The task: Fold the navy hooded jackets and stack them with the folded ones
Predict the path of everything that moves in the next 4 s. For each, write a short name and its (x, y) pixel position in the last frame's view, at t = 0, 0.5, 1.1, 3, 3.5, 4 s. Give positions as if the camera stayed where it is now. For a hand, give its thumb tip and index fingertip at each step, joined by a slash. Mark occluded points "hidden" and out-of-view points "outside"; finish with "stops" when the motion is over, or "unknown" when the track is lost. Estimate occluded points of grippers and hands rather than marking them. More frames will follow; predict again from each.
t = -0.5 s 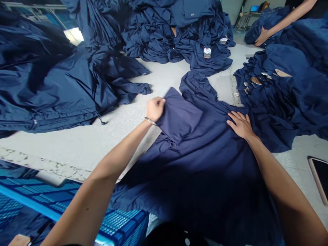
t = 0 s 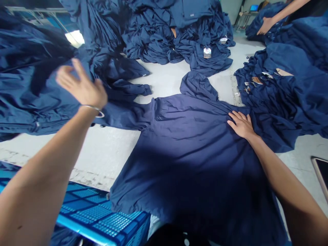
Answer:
navy hooded jacket: (197, 157) (188, 154) (192, 141) hidden (190, 153) (191, 154)
left hand: (167, 110)/(160, 107) (173, 104)/(172, 99) (188, 94)/(187, 90) (195, 122)/(198, 117) (190, 127)/(193, 124) (204, 134)/(206, 131)
right hand: (229, 120)/(228, 114) (216, 110)/(217, 104) (204, 95)/(207, 91) unknown

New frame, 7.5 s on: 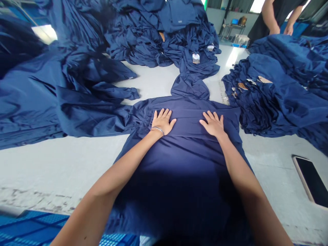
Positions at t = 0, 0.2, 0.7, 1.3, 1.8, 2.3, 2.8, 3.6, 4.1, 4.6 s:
left hand: (175, 119)/(171, 111) (171, 119)/(169, 111) (66, 95)/(63, 103) (180, 102)/(178, 101) (144, 114)/(148, 111) (156, 122)/(155, 115) (160, 123)/(163, 116) (166, 124)/(165, 114) (156, 111)/(153, 104) (171, 115)/(169, 108)
right hand: (200, 120)/(203, 113) (206, 118)/(211, 113) (206, 118)/(211, 113) (206, 118)/(210, 114) (177, 118)/(179, 111) (197, 109)/(195, 111) (204, 111)/(207, 112) (223, 121)/(227, 115) (202, 124)/(204, 117) (208, 123)/(209, 116)

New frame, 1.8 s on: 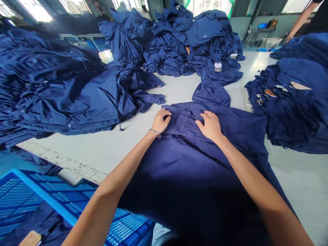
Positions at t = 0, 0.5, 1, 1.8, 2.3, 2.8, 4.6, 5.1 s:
left hand: (169, 117)/(172, 114) (178, 124)/(177, 118) (182, 125)/(184, 119) (186, 127)/(186, 117) (179, 114)/(175, 108) (191, 119)/(189, 113) (198, 72)/(196, 70) (193, 102)/(193, 103)
right hand: (198, 121)/(200, 115) (217, 114)/(215, 116) (224, 116)/(228, 118) (245, 128)/(250, 122) (222, 130)/(223, 122) (228, 129)/(230, 122) unknown

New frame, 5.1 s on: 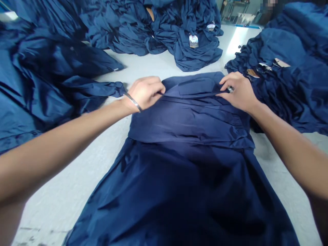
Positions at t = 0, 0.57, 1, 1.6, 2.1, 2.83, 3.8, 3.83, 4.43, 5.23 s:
left hand: (162, 91)/(163, 94) (156, 119)/(163, 118) (164, 106)/(173, 101) (164, 106)/(175, 103) (156, 92)/(155, 93) (164, 96)/(161, 98) (176, 112)/(175, 113) (176, 111)/(174, 113) (174, 108)/(172, 109) (174, 109)/(173, 112)
right hand: (215, 93)/(218, 94) (223, 120)/(213, 121) (214, 105)/(208, 100) (221, 108)/(215, 111) (220, 99)/(220, 99) (211, 98)/(211, 100) (203, 115)/(200, 116) (204, 114)/(201, 116) (212, 110)/(208, 108) (216, 110)/(215, 113)

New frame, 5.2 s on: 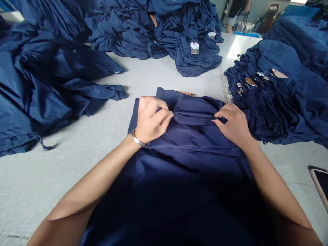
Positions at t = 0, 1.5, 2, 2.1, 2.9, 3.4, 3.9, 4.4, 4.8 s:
left hand: (173, 115)/(172, 119) (181, 135)/(181, 138) (185, 129)/(186, 129) (184, 112)/(183, 110) (172, 105)/(172, 96) (181, 119)/(185, 111) (182, 119)/(183, 110) (179, 115)/(176, 104) (176, 109)/(175, 103)
right hand: (214, 118)/(214, 121) (217, 98)/(222, 103) (216, 97)/(221, 103) (217, 98)/(221, 104) (217, 103)/(218, 106) (200, 126)/(198, 125) (209, 134)/(207, 136) (193, 120)/(195, 109) (197, 116)/(198, 110)

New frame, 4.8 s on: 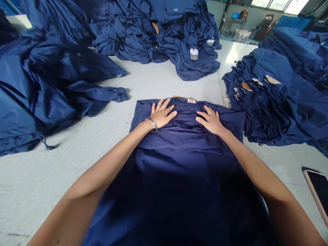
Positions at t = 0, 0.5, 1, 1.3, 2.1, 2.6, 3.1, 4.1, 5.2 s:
navy hooded jacket: (182, 164) (184, 164) (183, 163) (184, 163) (183, 160) (184, 112) (183, 129) (183, 135) (182, 136)
right hand: (196, 118)/(197, 112) (185, 120)/(183, 110) (195, 119)/(197, 110) (204, 115)/(204, 106) (207, 114)/(205, 110) (213, 82)/(219, 72) (216, 137)/(211, 132) (226, 162)/(213, 157) (208, 144)/(208, 141)

